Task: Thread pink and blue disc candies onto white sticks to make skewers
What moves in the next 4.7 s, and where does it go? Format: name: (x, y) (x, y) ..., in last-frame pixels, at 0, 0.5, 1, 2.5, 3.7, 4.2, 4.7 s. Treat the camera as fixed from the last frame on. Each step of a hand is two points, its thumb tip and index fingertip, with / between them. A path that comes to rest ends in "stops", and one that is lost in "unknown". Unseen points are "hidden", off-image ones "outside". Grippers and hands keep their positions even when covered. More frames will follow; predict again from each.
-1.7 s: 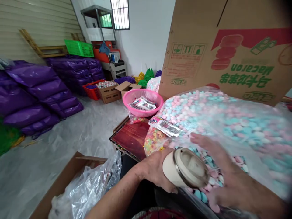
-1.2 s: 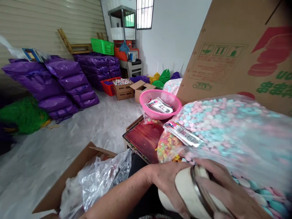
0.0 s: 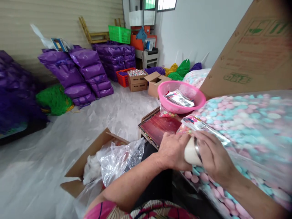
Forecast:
cream travel cup: (191, 152) (162, 115) stops
cream cup lid: (201, 150) (168, 107) (165, 105) stops
large clear bag of disc candies: (246, 137) (246, 137) (246, 137) outside outside outside outside
left hand: (195, 169)/(192, 140) (173, 119)/(160, 107) (215, 190)/(225, 183) (184, 147)/(173, 140) (221, 177)/(231, 169) (236, 176)/(259, 173) (251, 155)/(278, 155)
right hand: (198, 145)/(188, 132) outside/(291, 181) outside (203, 160)/(199, 155) (237, 215)/(233, 218) (259, 196)/(249, 181) (270, 177)/(263, 168)

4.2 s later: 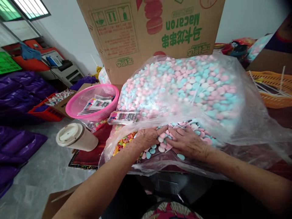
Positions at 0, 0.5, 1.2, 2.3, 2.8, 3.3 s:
large clear bag of disc candies: (176, 106) (180, 106) (183, 112) (180, 114) (180, 113) hidden
left hand: (161, 140)/(168, 127) (162, 116)/(170, 106) (163, 117)/(169, 103) (163, 114)/(166, 100) (161, 114)/(163, 102) unknown
right hand: (173, 143)/(166, 138) (174, 123)/(170, 119) (172, 144)/(165, 141) (175, 141)/(170, 138) (162, 126)/(161, 124) (164, 133)/(160, 135)

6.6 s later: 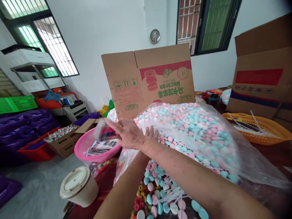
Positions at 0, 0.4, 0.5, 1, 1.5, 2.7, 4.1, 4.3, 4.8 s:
stack of printed wrappers: (106, 131) (153, 122) (158, 117) (161, 122) (164, 124) stops
white skewer stick: hidden hidden hidden hidden hidden (233, 179) (233, 206) (229, 201) (203, 202)
blue disc candy: hidden hidden hidden hidden hidden hidden (211, 195) (209, 195) (198, 200)
blue disc candy: hidden hidden hidden hidden hidden hidden (183, 194) (190, 193) (185, 197)
left hand: (157, 140)/(158, 133) (155, 123)/(154, 120) (156, 126)/(155, 126) (160, 157)/(160, 153) (154, 155)/(151, 149) (181, 191)/(179, 186) (187, 195)/(180, 190) (194, 192)/(188, 189) (195, 202)/(187, 195)
right hand: (118, 134)/(108, 115) (151, 125)/(152, 110) (154, 122)/(156, 110) (160, 122)/(159, 118) (185, 160)/(179, 160) (230, 190)/(222, 186) (210, 199)/(211, 198) (211, 197)/(212, 197) (213, 216)/(198, 193)

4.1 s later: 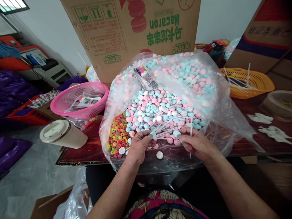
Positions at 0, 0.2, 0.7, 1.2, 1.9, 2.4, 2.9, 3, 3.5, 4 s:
white skewer stick: (191, 139) (188, 135) (167, 138) (165, 145) (162, 151) (159, 155) (160, 155) (160, 152) (158, 153) (164, 153)
blue disc candy: (177, 134) (173, 133) (164, 138) (157, 141) (160, 143) (156, 152) (157, 154) (157, 149) (156, 151) (161, 152)
blue disc candy: (153, 135) (158, 134) (154, 136) (154, 141) (158, 142) (154, 150) (155, 152) (155, 147) (154, 149) (159, 150)
yellow ring candy: hidden hidden hidden hidden hidden hidden (150, 148) (152, 146) (151, 148) (156, 148)
yellow ring candy: hidden hidden hidden hidden hidden hidden hidden hidden (136, 138) (143, 139)
left hand: (155, 135)/(152, 133) (161, 133)/(158, 132) (159, 138)/(156, 135) (158, 145)/(155, 137) (150, 147)/(151, 137) (130, 140)/(130, 139) (144, 150)/(148, 146) (138, 145)/(142, 140) (138, 139)/(136, 137) (147, 143)/(146, 139)
right hand: (174, 136)/(176, 136) (174, 134)/(176, 135) (172, 145)/(165, 133) (177, 156)/(167, 147) unknown

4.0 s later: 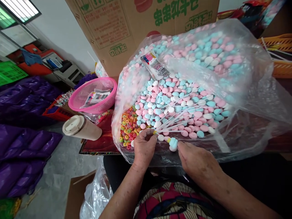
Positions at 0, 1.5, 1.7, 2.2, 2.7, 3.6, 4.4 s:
white skewer stick: (178, 147) (187, 156) (186, 154) (182, 155) (177, 153) (171, 145) (172, 153)
blue disc candy: (174, 145) (184, 153) (183, 151) (179, 153) (174, 149) (169, 143) (170, 152)
blue disc candy: (172, 143) (181, 151) (180, 149) (176, 151) (171, 147) (166, 142) (167, 150)
yellow ring candy: (169, 141) (176, 149) (176, 147) (172, 148) (168, 144) hidden (164, 148)
yellow ring candy: (155, 132) (174, 147) (173, 145) (170, 146) (165, 143) hidden (163, 147)
white disc candy: hidden (157, 135) (160, 137) (162, 140) (161, 138) (160, 139) (161, 146)
pink disc candy: hidden hidden hidden hidden hidden (157, 137) (157, 145)
left hand: (159, 136)/(157, 131) (161, 137)/(154, 130) (163, 141)/(159, 133) (162, 143)/(164, 137) (154, 132)/(161, 130) (156, 134)/(159, 133) (144, 141)/(144, 138)
right hand: (182, 151)/(179, 153) (189, 156)/(185, 161) (191, 158)/(181, 155) (190, 163)/(180, 157) (179, 156)/(176, 160) (173, 147)/(173, 154) (175, 156)/(172, 160)

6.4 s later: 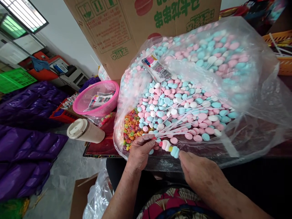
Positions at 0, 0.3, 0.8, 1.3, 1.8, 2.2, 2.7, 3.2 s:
white skewer stick: (179, 155) (177, 158) (180, 149) (178, 155) (186, 140) (185, 137) (191, 136) (187, 139)
blue disc candy: (176, 153) (174, 155) (177, 147) (175, 151) (183, 137) (182, 134) (190, 131) (183, 136)
blue disc candy: (173, 151) (172, 152) (174, 145) (173, 149) (180, 134) (180, 132) (189, 128) hidden
yellow ring candy: (171, 149) (170, 150) (171, 143) (171, 146) (178, 132) (178, 129) (187, 124) (178, 130)
white disc candy: (167, 146) (166, 146) (169, 142) (169, 144) (176, 130) (176, 127) (186, 121) hidden
pink disc candy: (165, 144) (164, 144) (165, 141) (166, 142) (173, 128) (174, 125) (184, 118) hidden
red ring candy: (161, 144) (160, 143) (162, 142) (162, 142) (169, 127) (171, 123) (183, 114) hidden
pink disc candy: hidden hidden hidden hidden (175, 140) (178, 139) (184, 138) (181, 143)
white disc candy: hidden hidden hidden hidden (166, 142) (169, 141) (168, 137) (180, 151)
left hand: (157, 141)/(154, 137) (157, 141)/(157, 137) (166, 146)/(158, 132) (163, 149)/(164, 144) (160, 146)/(161, 146) (169, 145)/(170, 143) (174, 140)/(169, 135) (178, 152)/(187, 151)
right hand: (187, 163)/(181, 164) (183, 164)/(179, 168) (179, 150)/(177, 156) (173, 152)/(172, 162) (181, 142)/(187, 152) (178, 138)/(179, 143) (186, 137)/(184, 141) (180, 139)/(184, 147)

